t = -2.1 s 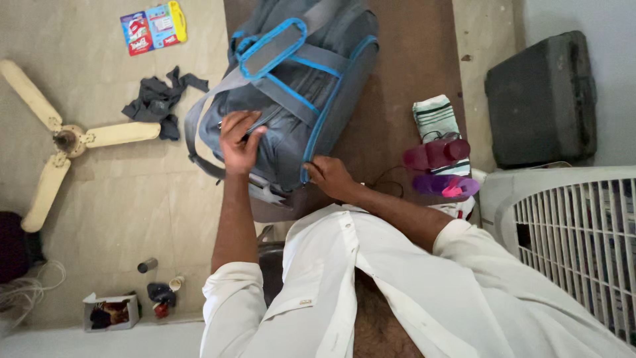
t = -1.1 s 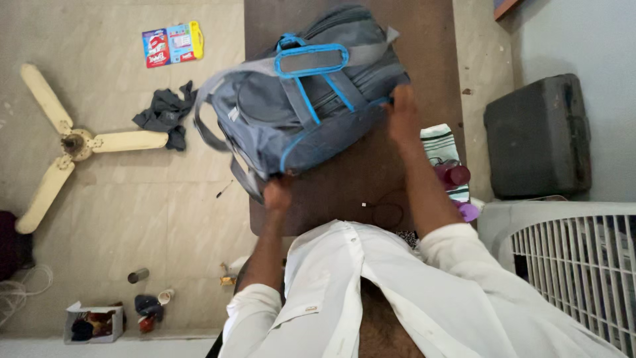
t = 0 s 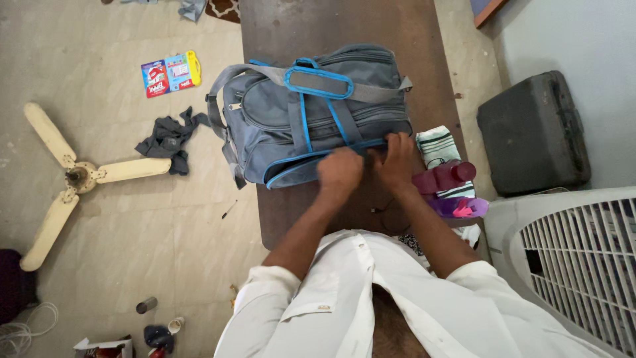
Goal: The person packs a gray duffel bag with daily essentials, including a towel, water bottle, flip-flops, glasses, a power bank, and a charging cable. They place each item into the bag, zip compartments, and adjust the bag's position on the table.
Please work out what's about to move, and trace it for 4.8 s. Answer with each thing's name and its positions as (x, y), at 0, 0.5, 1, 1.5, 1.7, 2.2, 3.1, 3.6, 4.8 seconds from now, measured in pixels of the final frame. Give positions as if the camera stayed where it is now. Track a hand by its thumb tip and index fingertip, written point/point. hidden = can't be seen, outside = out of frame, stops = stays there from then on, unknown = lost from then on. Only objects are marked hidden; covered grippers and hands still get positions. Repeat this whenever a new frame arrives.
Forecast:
gray duffel bag with blue trim: (316, 114) (323, 110) (322, 106) (329, 125) (326, 130) (326, 136) (308, 138) stops
bunch of white charging cables: hidden hidden (356, 160) (356, 160) (356, 160) (349, 166) (360, 177) (355, 179) (382, 188)
left hand: (352, 159)/(348, 162) (350, 164)/(342, 144) (349, 189)/(344, 186) (356, 210)/(354, 205) (349, 200)/(347, 192) (338, 193)/(328, 163) (357, 195)/(357, 176) (346, 171)/(350, 166) (324, 153)/(321, 146)
right hand: (373, 151)/(386, 137) (370, 143)/(369, 141) (409, 136)/(410, 136) (388, 146)/(392, 142) (361, 173)/(357, 155) (362, 171)/(356, 158) (372, 170)/(370, 176) (379, 174)/(371, 176) (378, 198)/(388, 182)

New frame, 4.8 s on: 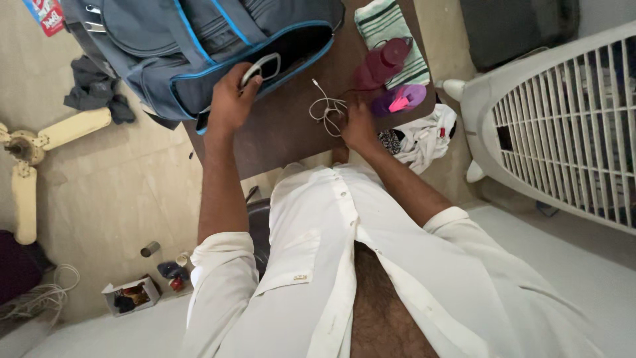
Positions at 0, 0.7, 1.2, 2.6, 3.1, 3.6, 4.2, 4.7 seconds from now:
bunch of white charging cables: (326, 109) (309, 99) (325, 107) (297, 105) (293, 101) (293, 99) (300, 106) (325, 88)
left hand: (257, 79)/(252, 71) (301, 93)/(305, 89) (305, 132)/(293, 126) (296, 102)/(287, 92) (291, 96)/(280, 88) (291, 117)/(293, 117) (291, 140)/(279, 132) (307, 138)/(307, 137)
right hand: (342, 117)/(350, 95) (356, 94)/(320, 90) (336, 113)/(342, 106) (322, 146)/(321, 136) (311, 153)/(306, 155) (310, 113)/(309, 100) (324, 134)/(323, 125) (338, 79)/(334, 77)

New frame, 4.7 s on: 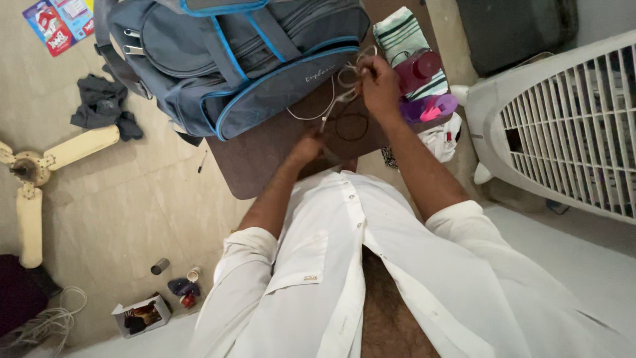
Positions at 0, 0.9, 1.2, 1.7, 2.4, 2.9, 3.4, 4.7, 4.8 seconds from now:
gray duffel bag with blue trim: (238, 60) (254, 72) (267, 79) (272, 80) (278, 83) (276, 84) (277, 84) (241, 47) (239, 39)
bunch of white charging cables: (348, 82) (384, 67) stops
small white paper slip: hidden (239, 126) (239, 126) hidden hidden hidden (260, 126) (233, 146) (227, 152)
left hand: (325, 135)/(325, 134) (290, 143)/(274, 140) (288, 127)/(276, 109) (262, 122)/(250, 91) (248, 121)/(250, 124) (257, 129)/(258, 121) (255, 134)/(257, 126) (244, 139)/(242, 139) (238, 143)/(236, 142)
right hand: (362, 72)/(359, 69) (321, 105)/(334, 101) (317, 128)/(311, 100) (288, 127)/(283, 92) (318, 104)/(322, 80) (313, 115)/(310, 86) (305, 122)/(292, 105) (243, 134)/(225, 123) (237, 138)/(221, 132)

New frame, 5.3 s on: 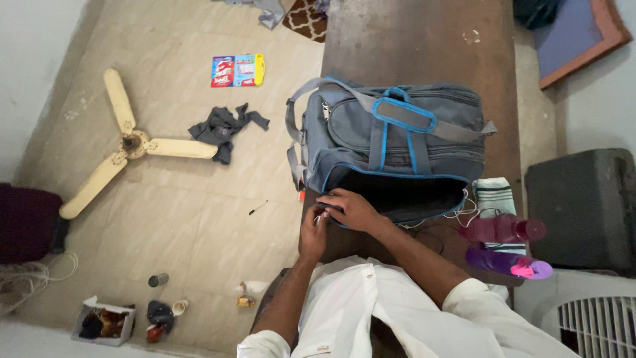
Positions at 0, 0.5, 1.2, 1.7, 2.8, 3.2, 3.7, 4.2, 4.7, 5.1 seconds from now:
gray duffel bag with blue trim: (394, 147) (391, 147) (398, 150) (398, 150) (412, 199) (424, 212) (435, 196) (422, 180) (415, 178) (384, 165)
small white paper slip: (319, 218) (261, 269) (261, 269) hidden hidden hidden hidden hidden hidden hidden
dark gray sock: hidden hidden (397, 200) (467, 232) hidden hidden (490, 284) stops
black sock: hidden hidden (413, 214) (491, 251) hidden hidden (481, 292) stops
left hand: (326, 213)/(325, 206) (317, 231)/(305, 220) (398, 218)/(398, 190) (462, 240)/(458, 218) (418, 246)/(411, 228) (411, 212)/(400, 209) (431, 273)/(424, 248) (385, 226)/(368, 203) (372, 231)/(362, 228) (382, 236)/(376, 238)
right hand: (327, 211)/(319, 199) (340, 212)/(332, 201) (409, 198)/(412, 194) (505, 241)/(516, 248) (477, 290)/(471, 285) (490, 303)/(482, 297) (496, 271)/(518, 257) (486, 233)/(525, 224) (478, 221)/(512, 215) (439, 207)/(463, 184)

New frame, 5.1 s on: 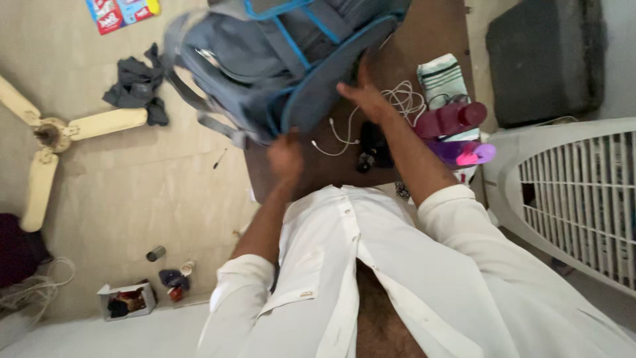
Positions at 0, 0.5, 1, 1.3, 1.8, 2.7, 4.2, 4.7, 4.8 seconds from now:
gray duffel bag with blue trim: (283, 60) (305, 56) (325, 55) (318, 55) (317, 55) (310, 67) (318, 61) (322, 54) (323, 51)
left hand: (294, 136)/(292, 140) (271, 71)/(257, 62) (285, 93)/(275, 109) (280, 101)/(270, 110) (176, 89)/(196, 82) (321, 116)/(312, 102) (322, 131)/(317, 125) (320, 127)/(312, 122) (315, 123)/(312, 118)
right hand: (338, 86)/(363, 55) (341, 67)/(383, 46) (328, 59)/(378, 30) (328, 68)/(340, 22) (409, 58)/(413, 66) (453, 74)/(416, 74) (318, 134)/(332, 127) (328, 129)/(332, 128) (331, 126)/(337, 126)

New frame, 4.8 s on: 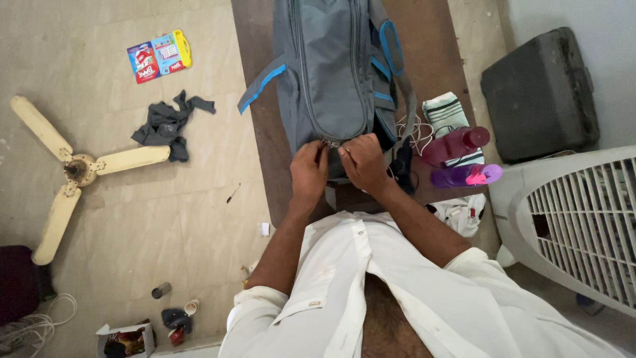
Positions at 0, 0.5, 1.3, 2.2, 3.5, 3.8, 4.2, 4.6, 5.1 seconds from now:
gray duffel bag with blue trim: (333, 85) (344, 85) (324, 74) (313, 60) (306, 85) (298, 88) (292, 94) (297, 80) (299, 68)
left hand: (326, 146)/(323, 142) (313, 119)/(304, 125) (287, 66)/(282, 68) (309, 132)/(331, 114) (312, 147)/(303, 136) (296, 148)/(287, 142) (303, 152)/(295, 148) (313, 145)/(313, 130) (309, 117)/(304, 102)
right hand: (341, 149)/(346, 150) (376, 142)/(378, 146) (330, 125)/(329, 106) (322, 138)/(332, 125) (322, 150)/(331, 142) (314, 151)/(317, 148) (321, 148)/(326, 146) (335, 137)/(340, 139) (326, 7)/(333, 9)

